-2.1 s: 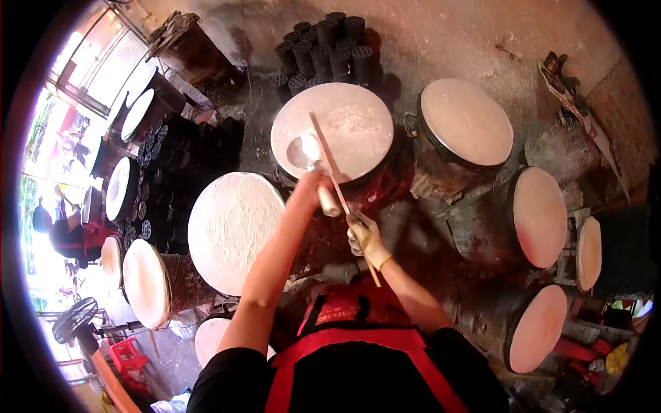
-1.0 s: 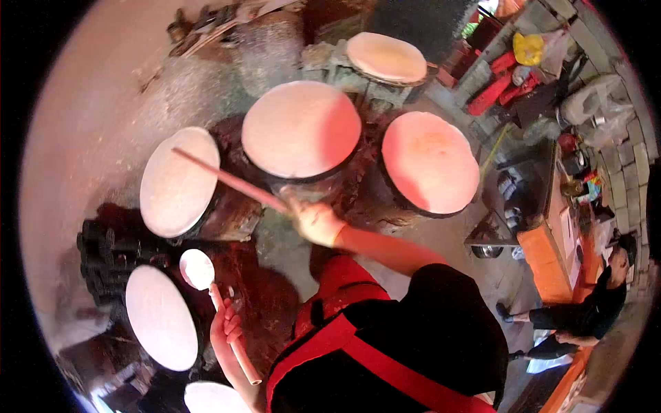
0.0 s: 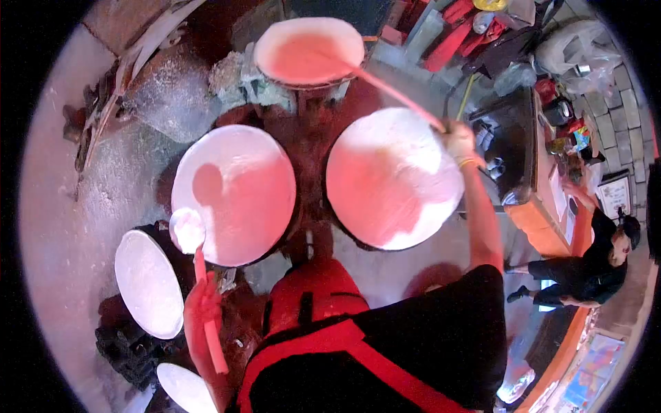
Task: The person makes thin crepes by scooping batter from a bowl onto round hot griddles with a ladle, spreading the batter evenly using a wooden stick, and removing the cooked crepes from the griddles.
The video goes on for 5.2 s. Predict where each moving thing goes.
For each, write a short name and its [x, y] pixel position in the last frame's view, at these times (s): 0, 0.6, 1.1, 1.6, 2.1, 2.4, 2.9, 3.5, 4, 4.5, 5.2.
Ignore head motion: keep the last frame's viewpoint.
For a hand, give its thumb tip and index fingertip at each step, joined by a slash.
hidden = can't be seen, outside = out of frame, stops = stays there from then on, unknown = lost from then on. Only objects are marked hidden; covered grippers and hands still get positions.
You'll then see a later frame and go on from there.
metal ladle with pale handle: [201, 277] [198, 269] [262, 344] [362, 406] [467, 388] [462, 382] [468, 412] outside outside [525, 324] [448, 173]
long flat wooden stick: [403, 101] outside [291, 87] [221, 239] outside [451, 405] [451, 406] outside [447, 399] [497, 232] [470, 168]
thin round crepe: [395, 179] [235, 6] [308, 47] stops
left hand: [200, 278]/[208, 272] [198, 272]/[206, 267] [268, 362]/[269, 352] [361, 404]/[361, 399] [469, 382]/[470, 386] [466, 377]/[464, 379] [466, 411]/[467, 412] outside outside [529, 323]/[522, 319] [451, 167]/[443, 170]
right hand: [433, 128]/[443, 130] outside [331, 79]/[329, 68] [291, 219]/[277, 213] [424, 406]/outside [441, 397]/[441, 403] [441, 394]/[442, 404] outside [475, 358]/[465, 370] [523, 235]/[513, 231] [486, 194]/[480, 181]

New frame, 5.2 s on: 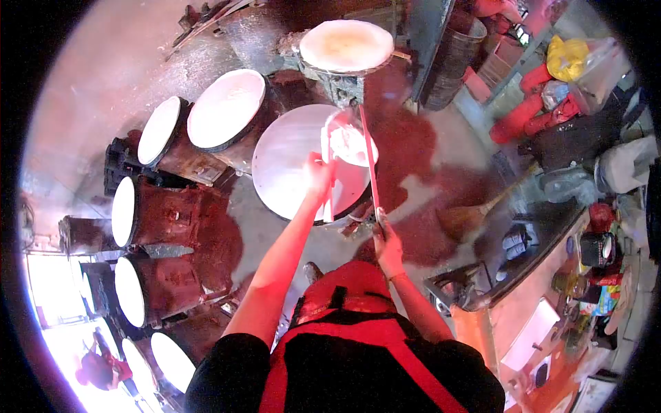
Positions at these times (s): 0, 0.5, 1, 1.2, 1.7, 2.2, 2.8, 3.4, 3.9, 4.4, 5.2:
metal ladle with pale handle: [329, 165] [216, 162] [211, 255] [212, 260] [231, 278] [249, 286] [256, 312] [233, 280] [200, 317] [203, 320] [244, 297]
long flat wooden stick: [373, 186] [349, 196] [292, 184] [332, 184] [341, 177] [314, 175] [311, 150] [326, 226] [240, 189] [290, 234] [320, 230]
left hand: [334, 159]/[326, 159] [227, 169]/[227, 177] [220, 261]/[222, 259] [221, 266]/[224, 266] [240, 278]/[244, 280] [260, 286]/[264, 282] [271, 311]/[270, 305] [246, 289]/[249, 281] [214, 330]/[214, 322] [214, 328]/[216, 321] [258, 310]/[260, 303]
right hand: [377, 228]/[381, 212] [342, 212]/[351, 203] [289, 191]/[296, 186] [321, 209]/[331, 199] [342, 194]/[347, 185] [352, 196]/[346, 187] [346, 167]/[340, 161] [365, 270]/[361, 256] [235, 201]/[236, 198] [286, 247]/[293, 236] [334, 253]/[331, 246]

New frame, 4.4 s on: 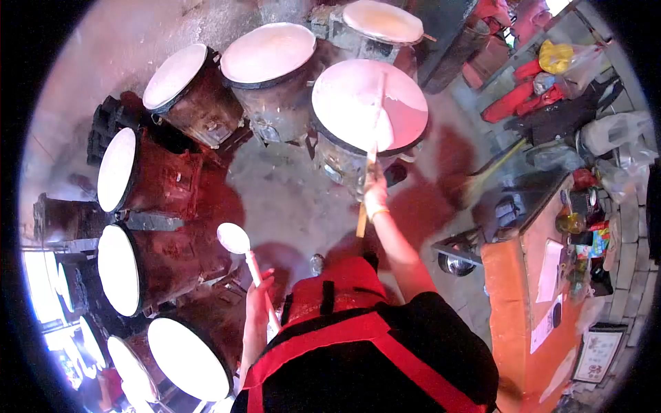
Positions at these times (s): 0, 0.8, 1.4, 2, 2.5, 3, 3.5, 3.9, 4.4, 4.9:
metal ladle with pale handle: [253, 271] [332, 218] [340, 207] [353, 193] [363, 143] [318, 137] [234, 176] [182, 126] [160, 85] [163, 56]
long flat wooden stick: [372, 155] [404, 150] [425, 143] [425, 133] [402, 158] [384, 161] [312, 132] [232, 50] [193, 54] [206, 67]
left hand: [271, 279]/[270, 271] [351, 231]/[348, 226] [349, 212]/[350, 216] [360, 202]/[359, 208] [368, 141]/[367, 146] [326, 139]/[323, 139] [241, 172]/[238, 175] [185, 124]/[186, 126] [162, 83]/[166, 83] [164, 54]/[171, 53]
right hand: [370, 166]/[371, 160] [418, 170]/[411, 167] [422, 146]/[421, 138] [420, 143]/[420, 135] [405, 182]/[401, 179] [395, 189]/[392, 180] [345, 180]/[340, 153] [263, 60]/[265, 57] [221, 56]/[227, 53] [215, 73]/[225, 52]

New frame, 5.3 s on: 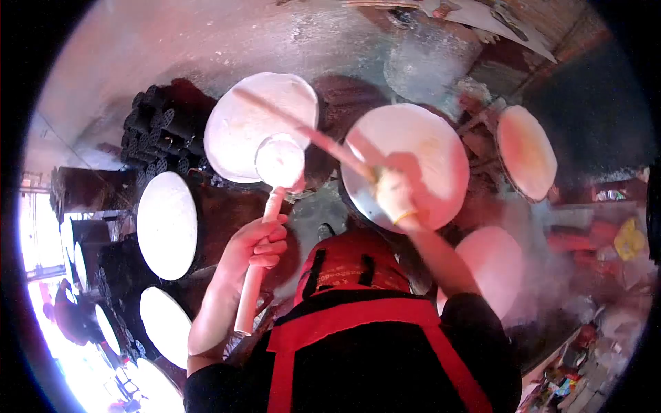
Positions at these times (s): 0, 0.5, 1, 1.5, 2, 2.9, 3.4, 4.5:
metal ladle with pale handle: [270, 219] [348, 184] [463, 191] [465, 196] [439, 150] [166, 382] outside outside
long flat wooden stick: [325, 145] [620, 160] [542, 200] [517, 212] [447, 228] [416, 222] [410, 204] [442, 191]
thin round crepe: [406, 165] [553, 120] [522, 152] stops
left hand: [272, 220]/[284, 217] [346, 184]/[360, 181] [458, 193]/[466, 192] [469, 203]/[466, 197] [428, 162]/[429, 156] [137, 409]/[169, 399] outside outside
right hand: [369, 181]/[381, 176] [605, 158]/[605, 165] [531, 193]/[526, 193] [509, 219]/[503, 218] [422, 261]/[441, 247] [418, 223]/[417, 218] [417, 233]/[415, 227] [463, 215]/[454, 202]

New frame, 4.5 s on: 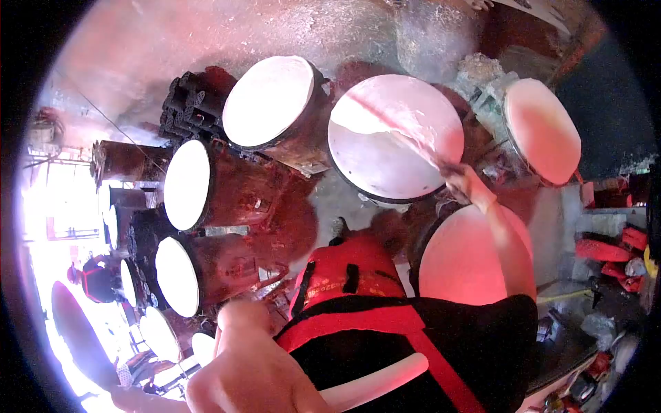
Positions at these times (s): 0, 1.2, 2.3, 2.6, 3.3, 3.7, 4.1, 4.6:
metal ladle with pale handle: [207, 403] [186, 251] [219, 241] [239, 240] [269, 237] [267, 225] [271, 229] [288, 210]
long flat wooden stick: [418, 148] [316, 120] [353, 209] [341, 209] [431, 189] [379, 193] [376, 198] [365, 200]
left hand: outside [196, 248]/[198, 259] [229, 247]/[234, 249] [251, 249]/[256, 251] [281, 243]/[283, 248] [272, 233]/[272, 235] [273, 238]/[272, 240] [292, 213]/[291, 215]
right hand: [443, 174]/[436, 162] [308, 127]/[307, 125] [349, 228]/[348, 227] [342, 229]/[344, 228] [422, 197]/[420, 192] [377, 208]/[386, 197] [368, 216]/[376, 204] [363, 243]/[371, 230]

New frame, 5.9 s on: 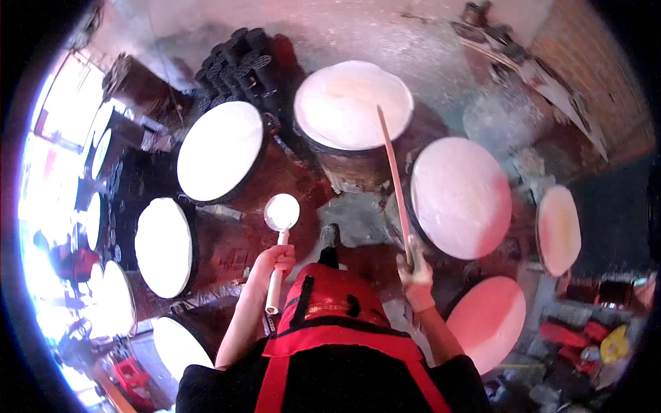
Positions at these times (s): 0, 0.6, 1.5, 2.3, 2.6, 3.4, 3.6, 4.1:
metal ladle with pale handle: [280, 248] [236, 171] [361, 229] [266, 395] outside outside outside hidden
long flat wooden stick: [399, 196] [301, 78] [564, 273] [330, 242] [216, 369] outside outside outside
thin round crepe: [353, 105] [349, 99] [564, 224] hidden hidden hidden hidden hidden
left hand: [287, 245]/[286, 247] [241, 173]/[244, 171] [358, 227]/[360, 223] [262, 389]/[265, 390] outside outside outside unknown
right hand: [404, 260]/[415, 240] [337, 97]/[347, 102] [570, 265]/[568, 264] [346, 289]/[345, 279] [254, 370]/[243, 369] [240, 402]/[229, 408] [234, 404]/[222, 411] outside

